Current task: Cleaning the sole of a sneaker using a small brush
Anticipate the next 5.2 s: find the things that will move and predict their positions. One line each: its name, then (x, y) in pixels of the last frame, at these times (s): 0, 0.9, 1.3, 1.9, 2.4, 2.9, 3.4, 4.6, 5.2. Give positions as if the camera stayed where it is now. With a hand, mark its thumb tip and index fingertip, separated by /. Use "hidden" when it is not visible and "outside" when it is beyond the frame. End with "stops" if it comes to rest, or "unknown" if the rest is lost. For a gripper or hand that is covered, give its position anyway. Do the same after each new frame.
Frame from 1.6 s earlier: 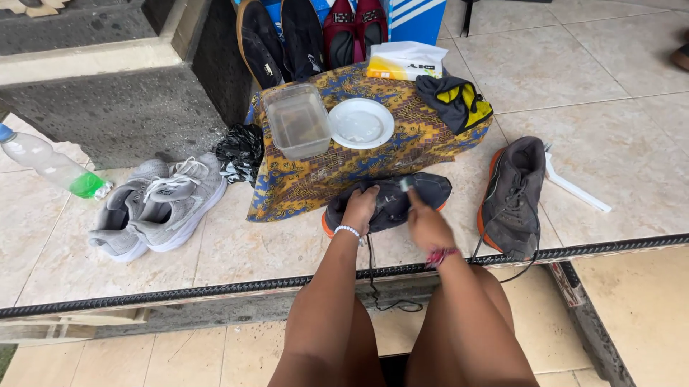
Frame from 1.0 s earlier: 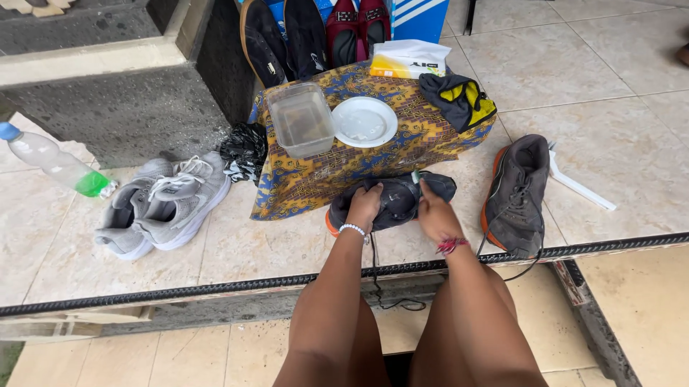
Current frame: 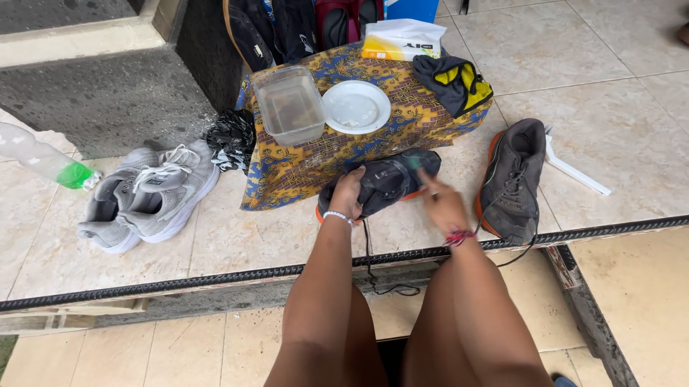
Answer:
green toothbrush: (420, 171) (415, 173) (427, 166) (370, 201) (376, 181) (394, 185) (400, 182) (405, 176) (427, 174)
left hand: (364, 165)/(355, 173) (364, 169)/(362, 174) (365, 178)/(359, 180) (353, 164)/(352, 176) (361, 170)/(352, 181) (356, 166)/(348, 179) (358, 166)/(348, 179) (359, 164)/(349, 179) (371, 164)/(370, 174)
right hand: (429, 195)/(416, 171) (418, 190)/(409, 172) (428, 183)/(423, 166) (383, 215)/(369, 198) (386, 207)/(374, 181) (398, 209)/(389, 185) (406, 208)/(396, 181) (411, 199)/(401, 173) (433, 194)/(423, 174)

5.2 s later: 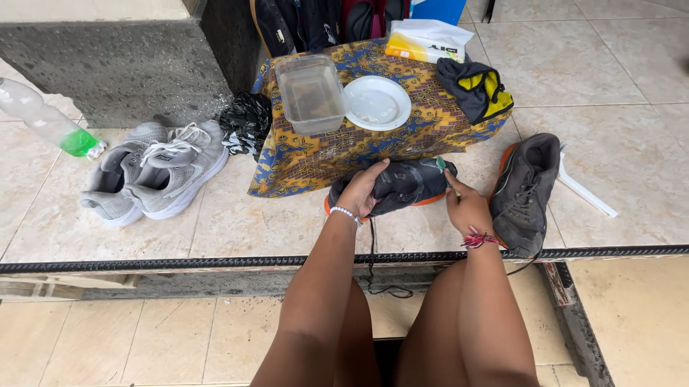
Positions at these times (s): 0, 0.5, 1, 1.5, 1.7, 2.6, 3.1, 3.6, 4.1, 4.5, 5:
green toothbrush: (446, 174) (432, 176) (444, 177) (447, 177) (432, 180) (388, 196) (419, 172) (336, 107) (327, 105) stops
left hand: (392, 158)/(387, 168) (382, 161)/(383, 169) (375, 157)/(382, 168) (374, 156)/(380, 166) (374, 158)/(378, 167) (371, 157)/(371, 168) (371, 157)/(374, 165) (371, 156)/(377, 162) (372, 146)/(369, 157) (375, 140)/(373, 154) (374, 134)/(375, 155)
right hand: (450, 195)/(442, 174) (434, 195)/(426, 173) (447, 196)/(441, 175) (451, 194)/(442, 174) (435, 202)/(425, 197) (401, 220)/(389, 191) (423, 196)/(415, 176) (353, 109)/(357, 115) (343, 97)/(357, 111) stops

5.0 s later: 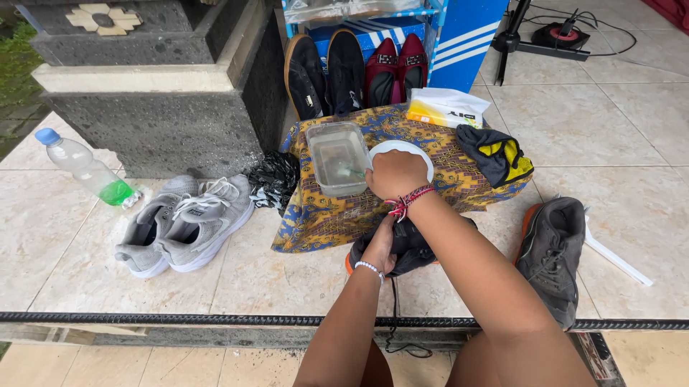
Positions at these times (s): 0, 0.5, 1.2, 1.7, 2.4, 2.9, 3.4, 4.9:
green toothbrush: (356, 173) (358, 169) (398, 213) (414, 246) (468, 233) (464, 230) (467, 225) (449, 228)
left hand: (398, 202)/(398, 218) (401, 209)/(414, 218) (395, 208)/(404, 221) (392, 214)/(397, 226) (397, 219)/(405, 228) (390, 217)/(396, 225) (423, 247)/(413, 230) (409, 207)/(397, 212)
right hand: (372, 168)/(385, 179) (369, 167)/(386, 175) (415, 213)/(428, 222) (426, 252)/(430, 253) (476, 235)/(489, 242) (468, 242)/(467, 258) (468, 236)/(468, 244) (454, 246)/(447, 228)

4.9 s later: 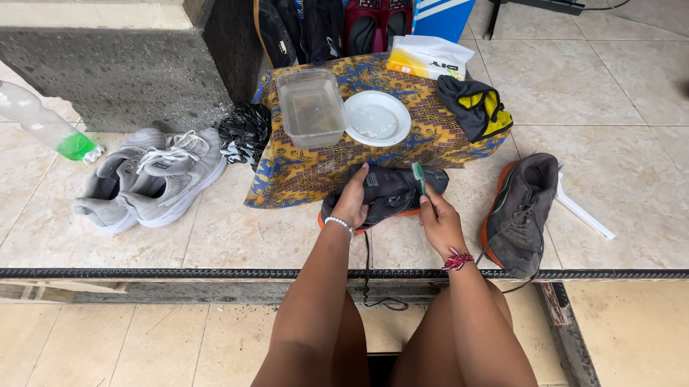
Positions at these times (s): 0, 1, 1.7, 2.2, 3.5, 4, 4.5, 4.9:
green toothbrush: (422, 183) (408, 197) (387, 197) (411, 192) (415, 191) (404, 195) (379, 209) (398, 197)
left hand: (376, 156)/(367, 164) (382, 169)/(383, 170) (365, 181)/(369, 184) (376, 181)/(381, 185) (377, 180)/(382, 181) (372, 179)/(363, 182) stops
right hand: (426, 201)/(420, 183) (411, 221)/(406, 194) (397, 227)/(385, 196) (417, 215)/(410, 187) (420, 209)/(416, 192) (405, 222)/(402, 193) (383, 243)/(378, 203) (401, 228)/(395, 195)

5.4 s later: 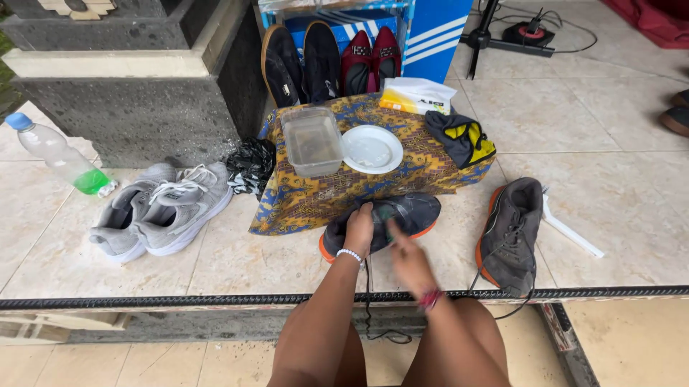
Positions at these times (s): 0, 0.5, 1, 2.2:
green toothbrush: (389, 223) (383, 229) (373, 240) (425, 213)
left hand: (372, 199)/(364, 207) (374, 203)/(369, 211) (370, 202)/(377, 207) (380, 184)/(367, 199)
right hand: (395, 251)/(388, 221) (394, 251)/(383, 221) (383, 261)/(370, 232) (430, 234)/(420, 210)

